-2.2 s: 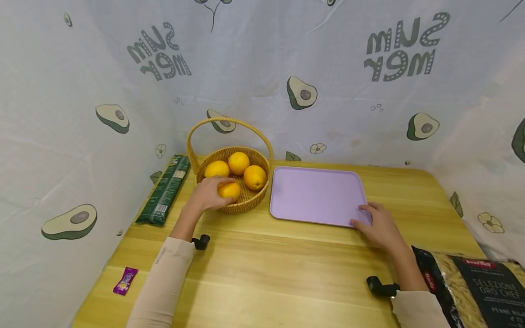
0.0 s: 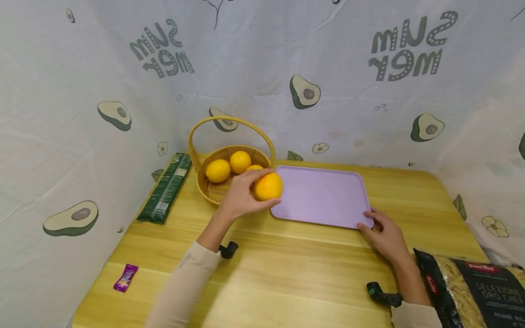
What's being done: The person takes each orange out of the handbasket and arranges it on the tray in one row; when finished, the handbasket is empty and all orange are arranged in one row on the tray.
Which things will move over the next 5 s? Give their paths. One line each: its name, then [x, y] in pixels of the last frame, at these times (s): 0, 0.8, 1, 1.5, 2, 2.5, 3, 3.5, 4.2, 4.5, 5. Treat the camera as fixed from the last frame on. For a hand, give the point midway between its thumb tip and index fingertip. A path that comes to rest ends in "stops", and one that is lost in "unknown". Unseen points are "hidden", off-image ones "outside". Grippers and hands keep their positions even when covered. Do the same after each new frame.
orange: [267, 187] [298, 184] [297, 185] [292, 184] stops
left hand: [286, 187] [315, 181] [313, 183] [308, 181] [306, 181] [305, 182] [292, 191] [246, 169] [237, 172] stops

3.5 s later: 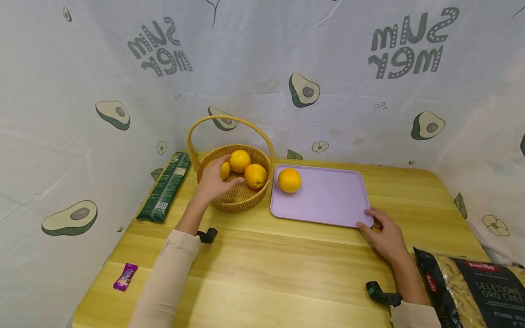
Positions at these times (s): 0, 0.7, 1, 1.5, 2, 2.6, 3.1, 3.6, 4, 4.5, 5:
orange: [221, 169] [220, 170] [221, 172] [221, 171] [224, 174] [243, 182] [286, 184] [315, 168] [317, 173] [309, 178] [307, 185]
left hand: [246, 168] [236, 171] [236, 173] [237, 169] [239, 171] [258, 179] [302, 184] [332, 168] [333, 171] [325, 175] [324, 184]

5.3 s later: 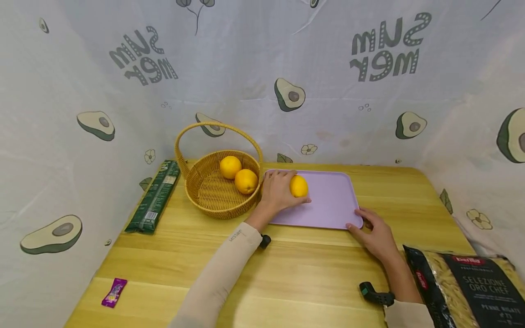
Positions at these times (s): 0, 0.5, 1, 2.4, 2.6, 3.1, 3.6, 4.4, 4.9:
orange: [246, 181] [246, 181] [246, 181] [246, 181] [246, 181] [245, 181] [236, 181] [244, 185] [278, 180]
left hand: [313, 186] [312, 187] [289, 190] [260, 177] [259, 179] [259, 179] [250, 179] [257, 184] [294, 180]

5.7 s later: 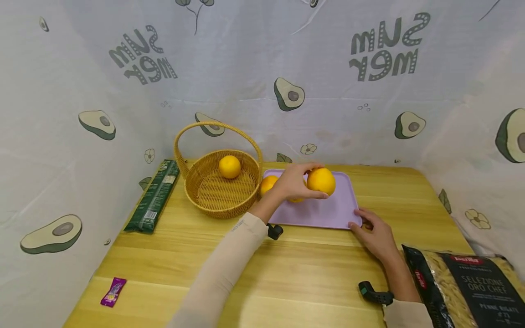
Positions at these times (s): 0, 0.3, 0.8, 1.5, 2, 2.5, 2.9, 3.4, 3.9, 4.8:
orange: [321, 182] [322, 186] [321, 190] stops
orange: [230, 167] [230, 167] [230, 167] [230, 167] [230, 167] [230, 167] [230, 167] [231, 166] [231, 175] [230, 179]
left hand: [337, 182] [338, 185] [336, 190] [335, 190] [322, 191] [274, 187] [252, 170] [247, 165] [244, 174] [242, 178]

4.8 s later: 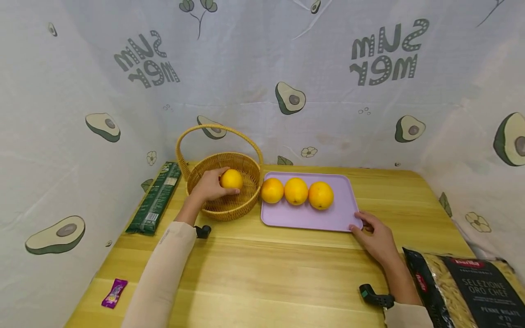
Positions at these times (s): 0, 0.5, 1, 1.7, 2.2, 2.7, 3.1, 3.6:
orange: [231, 181] [237, 181] [260, 187] [317, 185] [344, 187] [353, 194] [350, 198] [349, 198]
left hand: [243, 180] [250, 180] [275, 187] [332, 184] [361, 186] [369, 194] [365, 199] [365, 200]

